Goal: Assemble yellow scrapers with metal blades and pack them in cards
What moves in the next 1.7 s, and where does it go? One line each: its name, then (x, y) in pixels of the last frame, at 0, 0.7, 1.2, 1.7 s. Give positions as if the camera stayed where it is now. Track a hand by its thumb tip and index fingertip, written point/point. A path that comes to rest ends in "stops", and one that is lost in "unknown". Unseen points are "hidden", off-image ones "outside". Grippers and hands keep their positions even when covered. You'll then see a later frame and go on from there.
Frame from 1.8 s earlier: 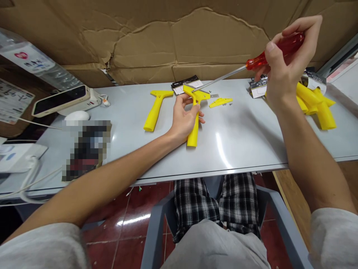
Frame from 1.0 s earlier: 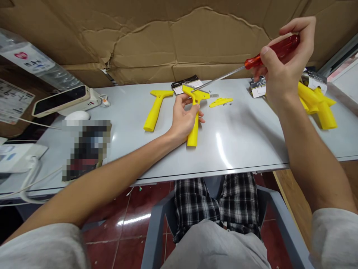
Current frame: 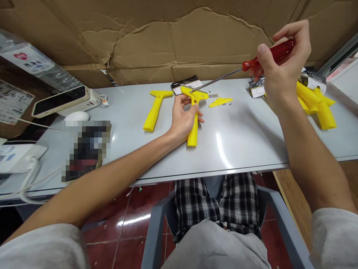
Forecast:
right hand: (257, 47)/(271, 43) (256, 53)/(273, 38) (258, 53)/(273, 36) (255, 52)/(270, 39)

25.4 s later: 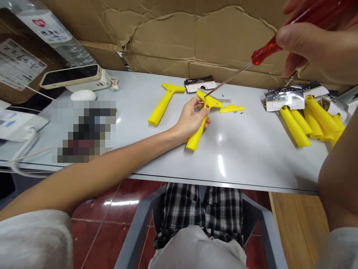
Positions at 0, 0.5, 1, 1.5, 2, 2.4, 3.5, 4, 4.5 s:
yellow scraper: (202, 120) (200, 115) (202, 117) (205, 116) (206, 116) (206, 115) (219, 108) (230, 103) (232, 107)
red-handled screwdriver: hidden (248, 99) (246, 102) (241, 108) stops
black and white packaging card: (200, 84) (200, 84) (200, 84) (200, 84) (200, 84) (200, 84) (201, 83) (204, 77) (196, 84)
left hand: (210, 110)/(208, 103) (205, 104)/(204, 99) (209, 103)/(207, 107) (212, 101)/(213, 102) (214, 101)/(213, 103) (214, 98)/(210, 103) (198, 92)/(195, 94) (197, 77)/(197, 83) (187, 81)/(193, 81)

